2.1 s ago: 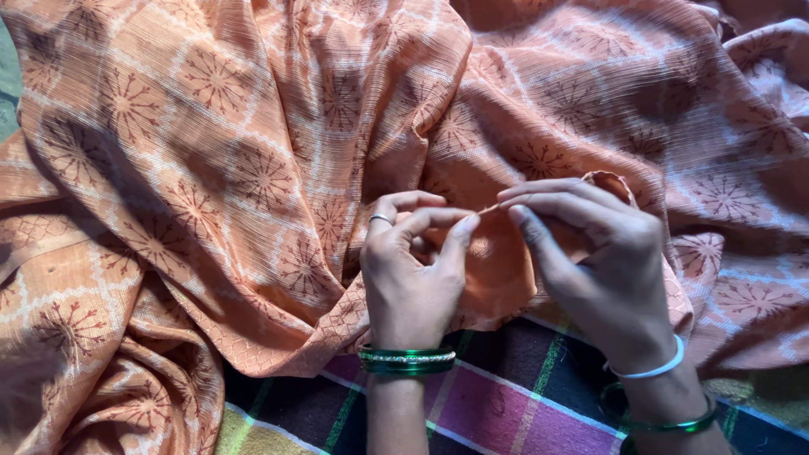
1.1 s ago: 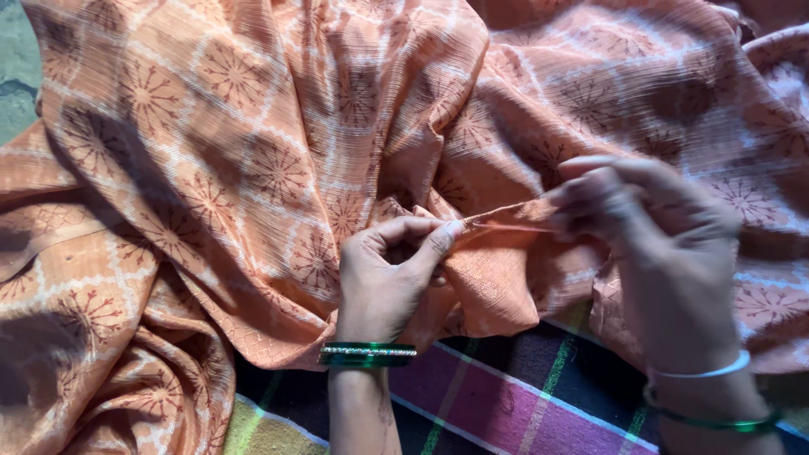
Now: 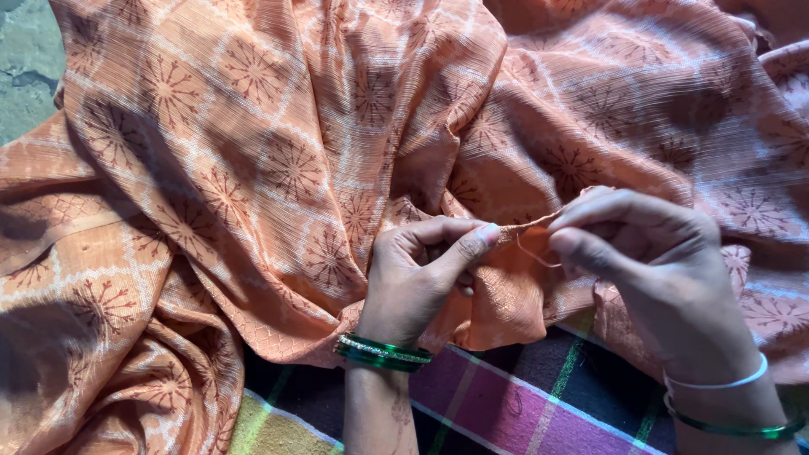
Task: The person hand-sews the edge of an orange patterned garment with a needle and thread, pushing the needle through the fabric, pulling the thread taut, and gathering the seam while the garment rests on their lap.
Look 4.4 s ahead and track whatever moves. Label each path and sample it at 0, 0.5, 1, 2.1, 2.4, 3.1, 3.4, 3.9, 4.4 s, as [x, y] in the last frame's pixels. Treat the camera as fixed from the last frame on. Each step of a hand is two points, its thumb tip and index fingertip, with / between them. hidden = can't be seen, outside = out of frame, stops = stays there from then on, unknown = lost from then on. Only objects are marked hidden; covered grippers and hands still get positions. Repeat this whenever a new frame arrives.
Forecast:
sewing needle with thread: [551, 230] [524, 240] [531, 217] [506, 207] [545, 201] [624, 190] [654, 177] [558, 217] [534, 232]
left hand: [487, 234]/[493, 230] [489, 231]/[492, 228] [492, 219]/[494, 214] [488, 213]/[489, 207] [488, 212]/[487, 209] [490, 216]/[488, 216] [488, 217]/[487, 214] [496, 222]/[496, 219] [497, 228]/[498, 224]
right hand: [571, 244]/[564, 224] [540, 255]/[535, 238] [549, 222]/[546, 211] [522, 227]/[514, 224] [550, 212]/[547, 208] [628, 187]/[634, 190] [664, 165]/[671, 172] [567, 222]/[569, 226] [541, 246]/[549, 240]

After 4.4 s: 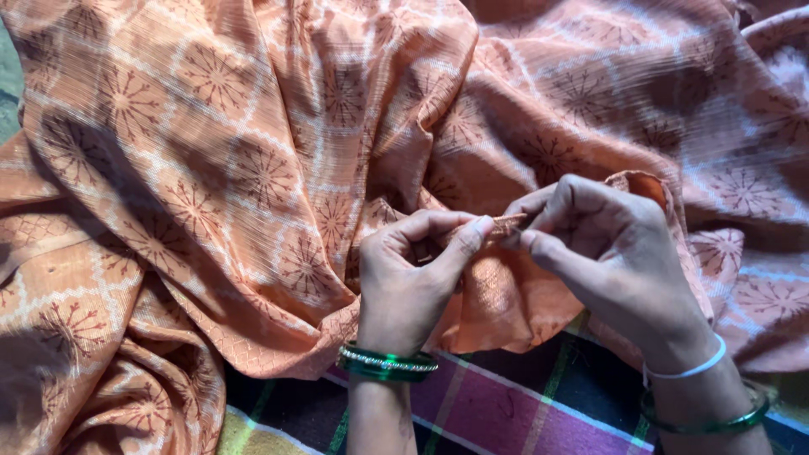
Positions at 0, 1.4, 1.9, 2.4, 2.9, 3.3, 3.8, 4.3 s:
sewing needle with thread: [520, 230] [505, 230] [505, 222] [505, 215] [508, 210] [501, 213] [513, 205] [533, 207]
left hand: [481, 228]/[483, 223] [483, 230]/[485, 225] [494, 232]/[493, 225] [488, 225]/[478, 199] [485, 221]/[475, 212] [484, 216]/[475, 208] [493, 215]/[482, 211] [507, 219]/[509, 207]
right hand: [528, 244]/[536, 238] [517, 243]/[520, 239] [516, 235]/[517, 227] [522, 227]/[515, 208] [531, 210]/[522, 202] [525, 235]/[521, 220] [548, 205]/[537, 199] [568, 195]/[543, 200]

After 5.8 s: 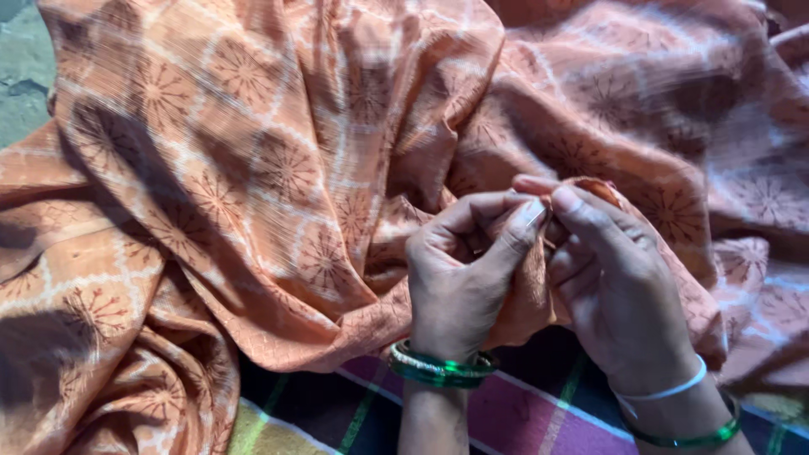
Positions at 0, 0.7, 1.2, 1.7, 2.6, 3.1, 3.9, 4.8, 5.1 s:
orange patterned garment: [422, 171] [425, 158] [427, 165] [432, 160] [435, 159] [430, 166] [408, 180] [413, 167] [415, 172]
sewing needle with thread: [549, 201] [547, 187] [533, 201] [532, 189] [509, 226] [509, 231] [503, 232] [649, 167] [605, 196]
left hand: [530, 212]/[530, 199] [524, 201]/[529, 188] [521, 204]/[523, 192] [502, 201]/[511, 193] [483, 198]/[500, 194] [487, 206]/[501, 196] [493, 213]/[495, 211] [499, 207]/[499, 205] [516, 216]/[526, 209]
right hand: [571, 192]/[526, 185] [569, 186]/[517, 179] [550, 198]/[519, 171] [543, 201]/[523, 177] [525, 242]/[510, 214] [521, 227]/[523, 214] [512, 236]/[519, 226] [667, 185]/[640, 177] [624, 203]/[610, 192]

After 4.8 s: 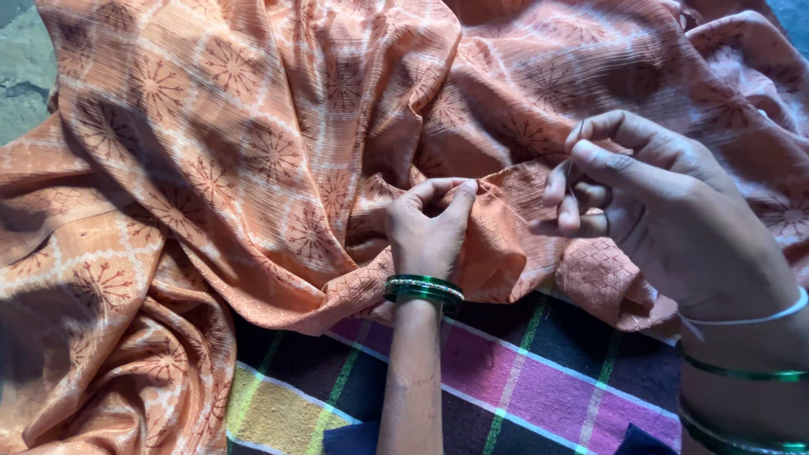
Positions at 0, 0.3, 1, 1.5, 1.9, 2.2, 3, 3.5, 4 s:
sewing needle with thread: [579, 134] [551, 163] [536, 196] [550, 181] [556, 174] [660, 114] [514, 194] [507, 185] [587, 134]
left hand: [469, 184]/[469, 183] [483, 189]/[492, 184] [482, 192]/[488, 190] [485, 203]/[485, 204] [482, 203]/[484, 202] [477, 196]/[477, 195] [480, 194]/[482, 192] [487, 192]/[491, 191] [487, 190]/[489, 191]
right hand: [593, 146]/[573, 143] [565, 167]/[554, 159] [542, 182]/[539, 174] [556, 168]/[559, 159] [567, 158]/[569, 151] [676, 107]/[673, 102] [534, 207]/[525, 184] [526, 193]/[518, 181] [592, 145]/[588, 138]

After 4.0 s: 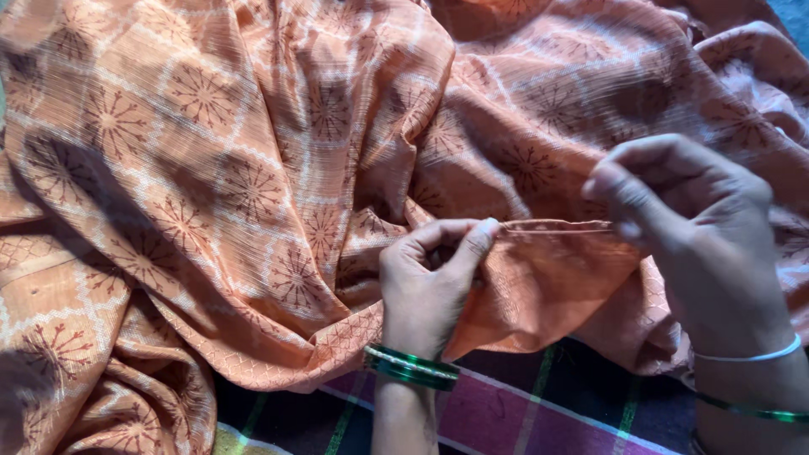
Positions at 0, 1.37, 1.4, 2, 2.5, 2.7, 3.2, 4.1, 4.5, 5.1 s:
sewing needle with thread: [598, 168] [512, 238] [512, 238] [507, 240] [505, 236] [504, 235] [497, 233] [497, 220] [494, 220] [507, 249]
left hand: [487, 228]/[489, 227] [479, 239]/[478, 238] [479, 241]/[478, 238] [479, 248]/[478, 240] [477, 244]/[476, 236] [473, 242]/[473, 235] [474, 240]/[471, 233] [481, 240]/[481, 230] [491, 241]/[483, 224] [484, 254]/[489, 248]
right hand: [604, 181]/[598, 172] [531, 246]/[519, 227] [532, 246]/[518, 226] [526, 247]/[515, 230] [521, 244]/[514, 227] [521, 244]/[513, 228] [519, 243]/[511, 228] [514, 231]/[509, 211] [517, 228]/[510, 208] [529, 255]/[518, 241]

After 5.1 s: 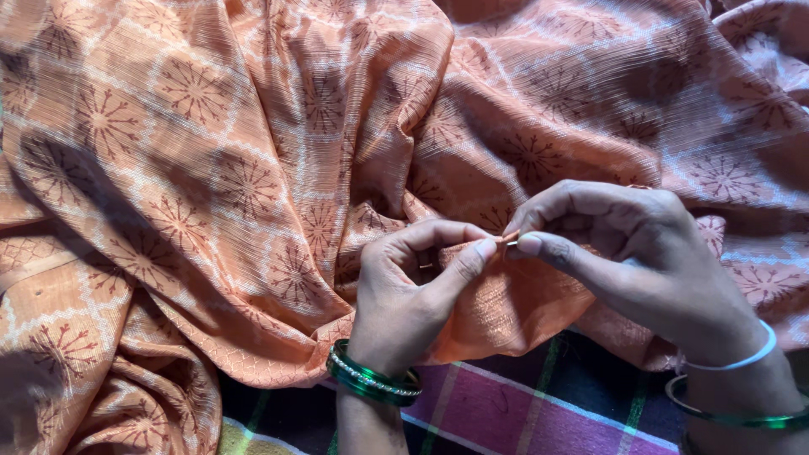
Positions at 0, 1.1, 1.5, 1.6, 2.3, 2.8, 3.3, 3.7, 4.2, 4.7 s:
sewing needle with thread: [511, 244] [541, 284] [531, 297] [531, 285] [531, 255] [530, 256] [538, 239] [527, 215] [513, 211] [505, 215]
left hand: [486, 250]/[491, 242] [508, 274]/[510, 267] [500, 281]/[507, 277] [497, 278]/[503, 275] [494, 275]/[497, 259] [491, 271]/[491, 264] [494, 259]/[495, 247] [496, 244]/[490, 230] [500, 240]/[494, 221] [488, 241]/[476, 227]
right hand: [534, 250]/[523, 234] [564, 295]/[555, 285] [578, 280]/[559, 283] [565, 262]/[545, 264] [551, 251]/[538, 243] [554, 254]/[527, 238] [559, 237]/[542, 227] [550, 212]/[553, 204] [534, 210]/[536, 199] [526, 218]/[525, 209]

